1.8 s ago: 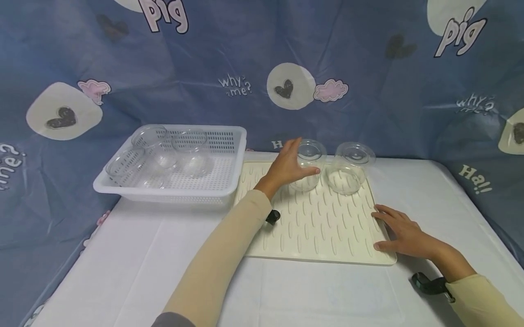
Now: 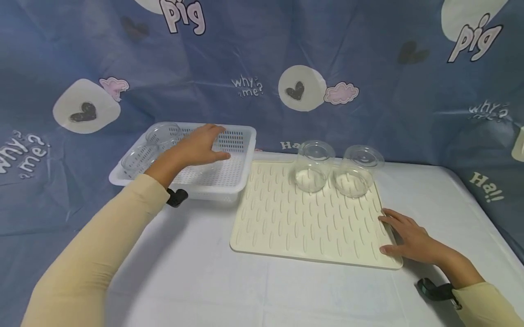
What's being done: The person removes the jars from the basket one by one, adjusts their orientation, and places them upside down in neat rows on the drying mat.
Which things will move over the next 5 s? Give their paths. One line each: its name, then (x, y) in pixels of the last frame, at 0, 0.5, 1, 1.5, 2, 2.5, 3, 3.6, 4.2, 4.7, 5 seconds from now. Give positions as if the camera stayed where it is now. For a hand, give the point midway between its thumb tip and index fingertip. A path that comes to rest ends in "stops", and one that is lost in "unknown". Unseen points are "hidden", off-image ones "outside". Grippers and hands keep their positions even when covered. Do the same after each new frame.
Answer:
clear plastic jar: (205, 152) (205, 152) (205, 152) (203, 148) (201, 145) (200, 125) (202, 124) (214, 143) (227, 160) (253, 188) (268, 208)
left hand: (221, 143) (195, 136) (198, 139) unknown
right hand: (373, 235) (372, 234) (373, 234) (374, 234) (373, 233) (374, 234) (374, 234) (374, 234) (374, 234) (373, 222) (344, 211)

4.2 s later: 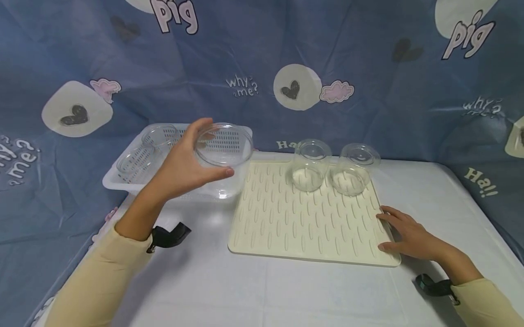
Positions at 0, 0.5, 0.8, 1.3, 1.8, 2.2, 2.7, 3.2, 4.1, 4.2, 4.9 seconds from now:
clear plastic jar: (223, 162) (249, 190) (265, 209) (280, 215) (283, 214) (285, 213) (286, 216) (286, 218) (283, 215) (283, 215) (257, 188)
left hand: (217, 145) (253, 185) (275, 209) (288, 216) (288, 215) (282, 215) (263, 219) (260, 218) (268, 205) (269, 205) (246, 182)
right hand: (371, 232) (370, 220) (341, 211) (287, 208) (284, 208) (291, 209) (308, 207) (310, 211) (299, 224) (300, 223) (362, 225)

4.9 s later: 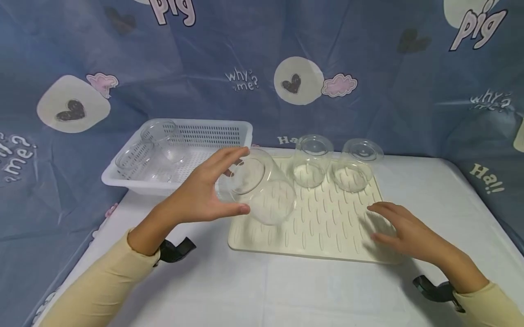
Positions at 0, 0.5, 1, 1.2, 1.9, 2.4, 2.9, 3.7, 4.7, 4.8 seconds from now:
clear plastic jar: (256, 186) (253, 181) (248, 176) (250, 175) (264, 158) (267, 159) stops
left hand: (244, 180) (241, 173) (238, 169) (240, 167) (258, 146) (266, 145) (269, 143) stops
right hand: (364, 223) (380, 230) (373, 231) (373, 231) (372, 231) (372, 231) (373, 231) (375, 232) (372, 229) (372, 229)

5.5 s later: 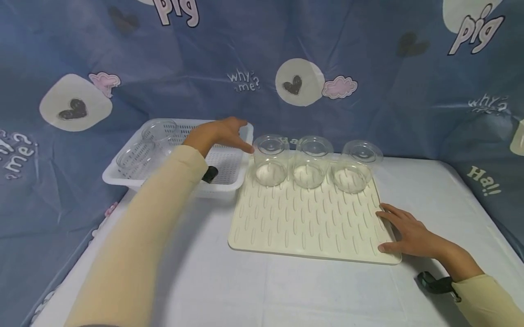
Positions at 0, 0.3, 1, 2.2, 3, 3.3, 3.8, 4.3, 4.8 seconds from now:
clear plastic jar: (145, 163) (145, 163) (145, 163) (151, 159) (139, 145) (135, 141) (141, 148) (191, 182) (227, 203)
left hand: (245, 136) (216, 134) (163, 152) (134, 155) (122, 136) (120, 131) (129, 134) (186, 171) (221, 193)
right hand: (371, 231) (371, 231) (372, 231) (371, 231) (370, 232) (370, 232) (371, 232) (372, 231) (370, 220)

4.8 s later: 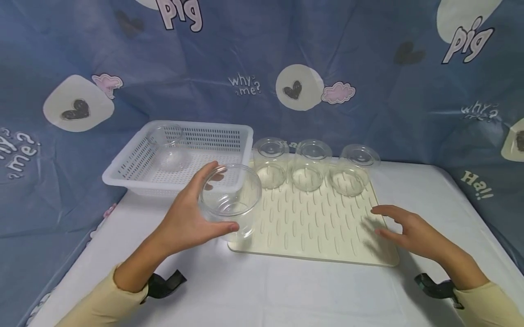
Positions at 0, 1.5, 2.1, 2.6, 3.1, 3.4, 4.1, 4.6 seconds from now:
clear plastic jar: (232, 202) (290, 214) (288, 212) (287, 212) (287, 212) (285, 213) (290, 212) (293, 215)
left hand: (224, 194) (290, 214) (292, 214) (284, 219) (267, 218) (264, 216) (268, 210) (283, 207)
right hand: (368, 222) (291, 206) (289, 206) (297, 208) (306, 206) (305, 207) (309, 214) (307, 222)

